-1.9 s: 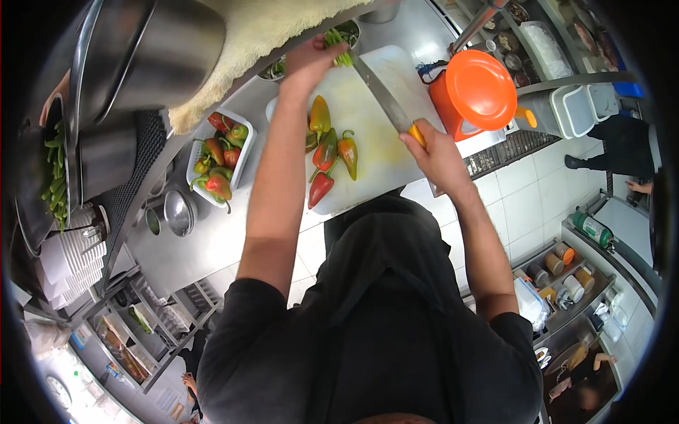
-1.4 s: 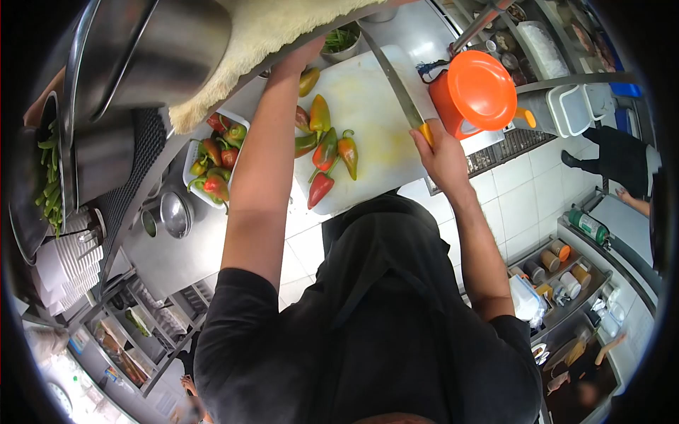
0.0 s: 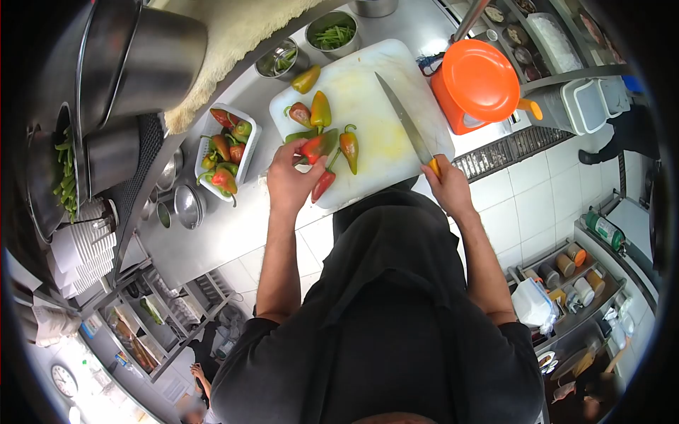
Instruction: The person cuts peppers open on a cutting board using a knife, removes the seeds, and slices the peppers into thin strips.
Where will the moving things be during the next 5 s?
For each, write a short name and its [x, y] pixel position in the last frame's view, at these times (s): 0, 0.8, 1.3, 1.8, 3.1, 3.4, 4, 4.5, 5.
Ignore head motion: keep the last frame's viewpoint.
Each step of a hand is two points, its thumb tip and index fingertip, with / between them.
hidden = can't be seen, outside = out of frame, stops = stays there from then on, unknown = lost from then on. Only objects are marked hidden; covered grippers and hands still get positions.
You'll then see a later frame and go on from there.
chef's knife with yellow handle: [410, 127] [420, 132] [425, 136] [425, 138] [411, 129] [406, 126] [402, 120] [409, 129] [419, 127]
red-green pepper: [319, 145] [394, 107] [397, 107] [398, 107] [397, 104] [398, 105] [396, 102] [392, 102] [389, 116]
left hand: [324, 158]/[305, 144] [395, 111]/[384, 89] [397, 110]/[390, 91] [398, 108]/[391, 92] [397, 122]/[390, 88] [398, 125]/[391, 90] [395, 121]/[386, 87] [397, 121]/[382, 88] [381, 133]/[370, 103]
right hand: [423, 168]/[436, 170] [432, 176]/[443, 175] [441, 186]/[454, 185] [438, 188]/[453, 190] [418, 167]/[432, 167] [411, 164]/[424, 165] [409, 158]/[421, 156] [422, 172]/[434, 167] [438, 167]/[449, 162]

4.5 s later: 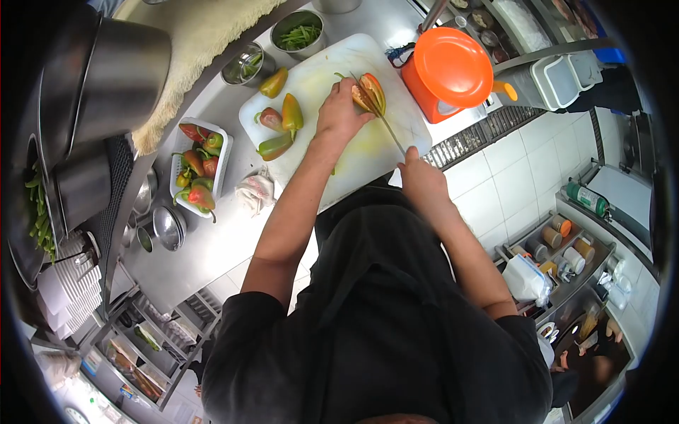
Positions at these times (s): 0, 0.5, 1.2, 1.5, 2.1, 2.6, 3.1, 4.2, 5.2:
chef's knife with yellow handle: [384, 123] [394, 119] [401, 144] [398, 141] [396, 143] [396, 140] [395, 151] [387, 156] [383, 153]
red-green pepper: [364, 98] [362, 112] [353, 101] [354, 99] [353, 100] [354, 100] [353, 100] [352, 95] [345, 94]
left hand: [371, 116]/[353, 84] [356, 130]/[342, 101] [352, 123]/[343, 111] [349, 121]/[343, 111] [351, 122]/[345, 115] [351, 123]/[345, 116] [352, 123]/[344, 116] [352, 115]/[341, 111] [345, 117]/[338, 109]
right hand: [401, 165]/[413, 159] [417, 157]/[427, 151] [429, 174]/[435, 180] [427, 169]/[433, 176] [424, 173]/[431, 179] [422, 172]/[431, 176] [418, 182]/[426, 186] [408, 185]/[415, 190] [404, 182]/[411, 186]

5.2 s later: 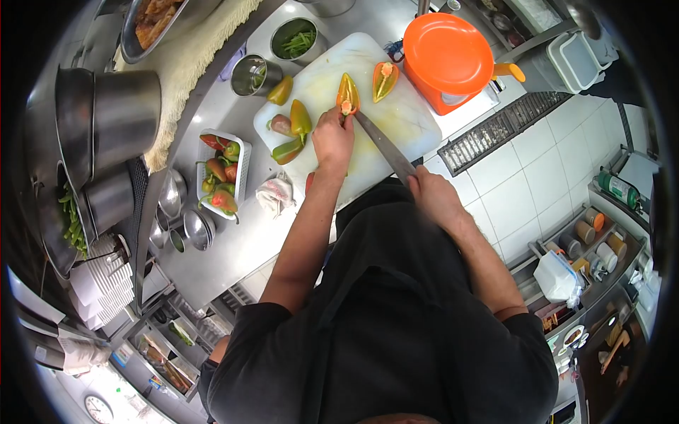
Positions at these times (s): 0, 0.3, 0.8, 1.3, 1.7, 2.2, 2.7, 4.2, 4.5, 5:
chef's knife with yellow handle: [388, 149] [384, 148] [380, 144] [378, 143] [377, 142] [380, 137] [392, 132] [415, 132] stops
red-green pepper: [347, 94] [344, 95] [341, 95] [342, 94] [341, 93] [344, 94] [344, 94] [344, 94] [347, 98] [303, 4]
pepper core with stem: hidden hidden hidden [335, 103] [333, 105] [306, 81] [287, 35] hidden hidden hidden
left hand: [350, 117]/[342, 110] [345, 115]/[339, 111] [338, 114]/[335, 114] [334, 113]/[334, 113] [332, 113]/[335, 115] [303, 88]/[314, 89] [286, 44]/[290, 42] [330, 75]/[341, 63] [329, 93]/[328, 87] [296, 12]/[290, 9]
right hand: [411, 178]/[420, 181] [408, 176]/[417, 178] [406, 174]/[415, 176] [405, 172]/[415, 175] [403, 170]/[412, 173] [411, 166]/[421, 170] [420, 166]/[430, 171] [439, 170]/[449, 178] stops

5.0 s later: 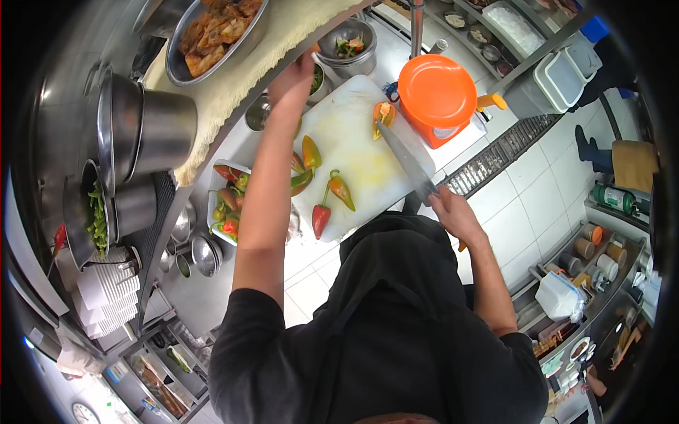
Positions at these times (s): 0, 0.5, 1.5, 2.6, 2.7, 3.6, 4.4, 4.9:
chef's knife with yellow handle: [408, 162] [407, 165] [389, 102] [438, 182] [440, 177] [457, 213] [402, 177] [389, 172]
red-green pepper: [313, 49] [330, 56] [328, 87] [347, 130] [347, 129] [345, 132] [355, 147] [355, 146]
left hand: [307, 56]/[302, 53] [322, 65]/[314, 62] [314, 82]/[311, 79] [335, 140]/[331, 137] [335, 138]/[331, 137] [337, 140]/[333, 136] [357, 168]/[345, 141] [357, 165]/[352, 142]
right hand: [431, 196]/[441, 203] [429, 202]/[440, 205] [405, 140]/[414, 144] [460, 222]/[466, 218] [458, 211]/[461, 200] [484, 245]/[484, 236] [428, 215]/[435, 212] [415, 209]/[424, 204]

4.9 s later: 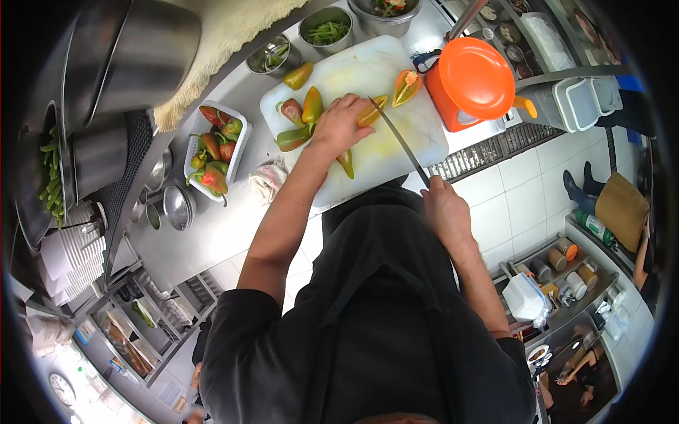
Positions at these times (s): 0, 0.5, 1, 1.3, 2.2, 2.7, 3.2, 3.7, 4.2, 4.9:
chef's knife with yellow handle: [404, 146] [405, 146] [405, 146] [404, 145] [417, 151] [436, 147] [415, 147] [410, 143] [425, 156] [409, 155]
red-green pepper: [371, 110] [372, 111] [371, 111] [371, 111] [354, 109] hidden hidden hidden hidden hidden
left hand: [370, 131]/[368, 104] [370, 131]/[368, 104] [371, 130]/[368, 103] [371, 130]/[368, 104] [352, 120]/[353, 93] [377, 115]/[382, 100] [383, 122]/[378, 102] [383, 119]/[378, 105] [375, 119]/[376, 95] [385, 116]/[382, 102]
right hand: [424, 191]/[434, 188] [426, 192]/[435, 187] [425, 191]/[436, 188] [425, 191]/[434, 188] [435, 198]/[444, 198] [448, 196]/[456, 197] [431, 192]/[441, 190] [426, 189]/[436, 184] [441, 200]/[449, 200] [420, 187]/[428, 192]

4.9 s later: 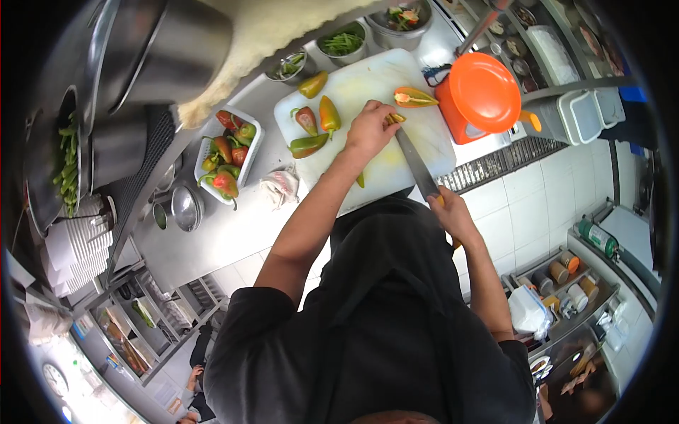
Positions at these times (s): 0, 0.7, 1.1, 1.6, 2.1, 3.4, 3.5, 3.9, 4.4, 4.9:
chef's knife with yellow handle: [418, 166] [411, 119] [453, 145] [454, 143] [447, 155] [430, 162] [428, 160] stops
orange-green pepper half: [414, 98] [414, 98] [414, 98] [414, 98] [422, 101] [405, 101] [405, 101] [403, 100] stops
small yellow-green pepper piece: [398, 117] [398, 117] [396, 119] [299, 60] hidden hidden hidden hidden hidden hidden
left hand: [397, 127]/[394, 114] [313, 71]/[303, 62] [393, 124]/[393, 112] [302, 70]/[296, 63] [404, 101]/[416, 93] [394, 115]/[394, 108] [393, 116]/[394, 109] [392, 116]/[392, 99] [397, 120]/[391, 104] [400, 120]/[388, 104]
right hand: [429, 198]/[436, 203] [428, 166]/[439, 170] [455, 192]/[462, 198] [458, 190]/[464, 196] [457, 196]/[457, 208] [445, 197]/[448, 202] [442, 195]/[445, 201] [440, 194]/[444, 199] [438, 192]/[443, 199] [438, 188]/[443, 195]

